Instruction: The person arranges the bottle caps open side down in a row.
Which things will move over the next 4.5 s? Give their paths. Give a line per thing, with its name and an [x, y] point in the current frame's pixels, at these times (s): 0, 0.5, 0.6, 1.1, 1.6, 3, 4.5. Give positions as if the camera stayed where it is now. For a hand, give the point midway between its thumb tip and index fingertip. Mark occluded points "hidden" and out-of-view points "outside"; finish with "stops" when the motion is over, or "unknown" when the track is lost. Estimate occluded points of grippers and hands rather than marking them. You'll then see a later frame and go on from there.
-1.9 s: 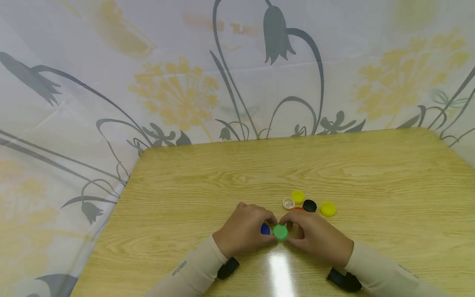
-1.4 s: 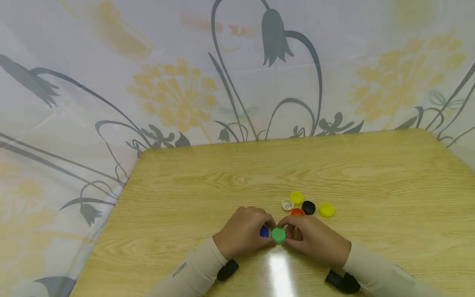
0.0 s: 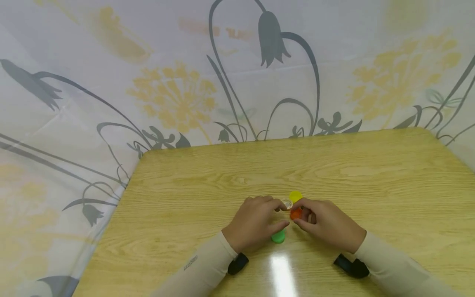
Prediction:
orange bottle cap: [296, 214] [297, 213] [296, 214] [294, 217] [293, 217] [294, 203] [296, 202]
left hand: [289, 216] [298, 216] [297, 216] [296, 216] [296, 216] [293, 200] [295, 205]
right hand: [294, 217] [299, 213] [299, 213] [298, 217] [296, 217] [298, 202] [297, 204]

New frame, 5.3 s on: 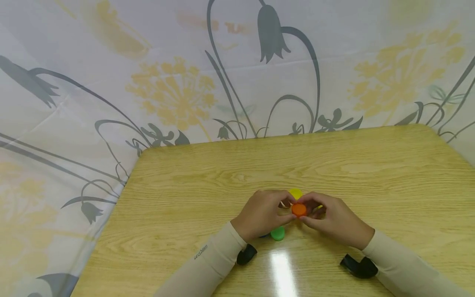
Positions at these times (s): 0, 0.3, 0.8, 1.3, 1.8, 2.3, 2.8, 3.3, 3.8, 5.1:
orange bottle cap: [299, 210] [298, 209] [297, 212] [298, 217] [297, 222] [296, 228] [294, 233] stops
left hand: [298, 210] [297, 210] [297, 213] [297, 217] [296, 224] [295, 229] [294, 231] [294, 229] [288, 201] [284, 201]
right hand: [298, 211] [298, 210] [298, 214] [298, 217] [298, 223] [297, 229] [296, 232] [297, 232] [293, 200] [288, 202]

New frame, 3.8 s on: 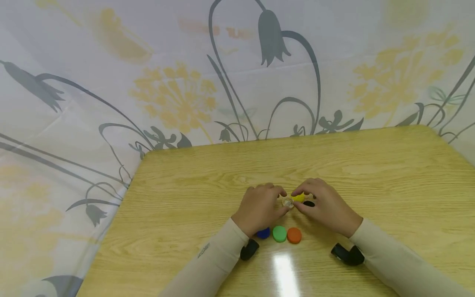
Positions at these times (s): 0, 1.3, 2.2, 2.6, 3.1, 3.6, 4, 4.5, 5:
white bottle cap: [288, 204] [288, 202] [287, 193] [289, 192] [290, 190] [288, 190] [292, 191] [296, 196] [300, 206]
left hand: [290, 202] [286, 202] [287, 194] [289, 190] [289, 190] [288, 192] [292, 193] [296, 198] [302, 207]
right hand: [294, 201] [289, 204] [288, 193] [290, 193] [291, 193] [291, 191] [294, 191] [297, 196] [301, 207]

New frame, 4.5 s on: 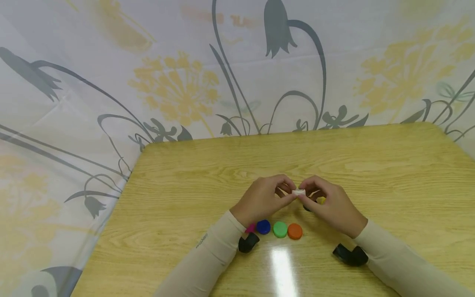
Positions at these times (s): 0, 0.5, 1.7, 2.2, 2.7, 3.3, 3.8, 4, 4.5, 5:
white bottle cap: [298, 192] [303, 202] [308, 218] [310, 224] [310, 228] stops
left hand: [298, 194] [304, 204] [308, 219] [310, 226] [309, 229] [309, 230] [310, 229] [309, 222] [302, 198] [298, 192]
right hand: [299, 193] [303, 203] [308, 220] [311, 227] [311, 230] [312, 231] [312, 232] [313, 227] [310, 190] [305, 187]

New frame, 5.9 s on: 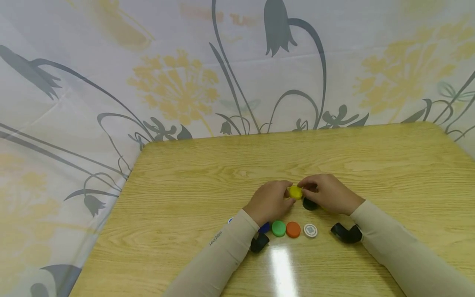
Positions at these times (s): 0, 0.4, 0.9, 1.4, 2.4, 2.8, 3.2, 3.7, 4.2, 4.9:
yellow bottle cap: [295, 192] [293, 196] [293, 195] [294, 193] [292, 191] [292, 186] [293, 184] [294, 182] [295, 180] [301, 178]
left hand: [295, 192] [292, 195] [292, 195] [292, 193] [293, 191] [292, 187] [294, 185] [295, 181] [294, 182] [300, 179]
right hand: [301, 189] [298, 193] [297, 194] [299, 193] [298, 188] [298, 186] [298, 185] [297, 183] [298, 179] [303, 180]

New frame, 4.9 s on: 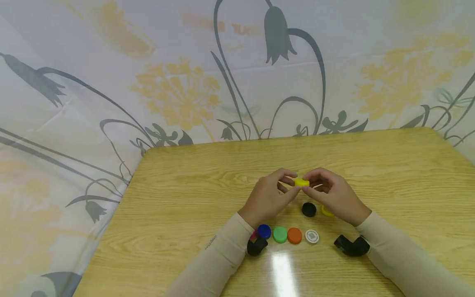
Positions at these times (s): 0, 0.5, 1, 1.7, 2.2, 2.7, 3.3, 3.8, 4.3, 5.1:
yellow bottle cap: [301, 182] [305, 186] [314, 198] [322, 213] [322, 219] [325, 223] [325, 229] [326, 233] [328, 235] [328, 236]
left hand: [301, 184] [303, 186] [313, 198] [319, 214] [320, 220] [321, 224] [321, 231] [323, 233] stops
right hand: [303, 185] [306, 187] [313, 199] [321, 213] [322, 219] [326, 223] [326, 230] [326, 233] stops

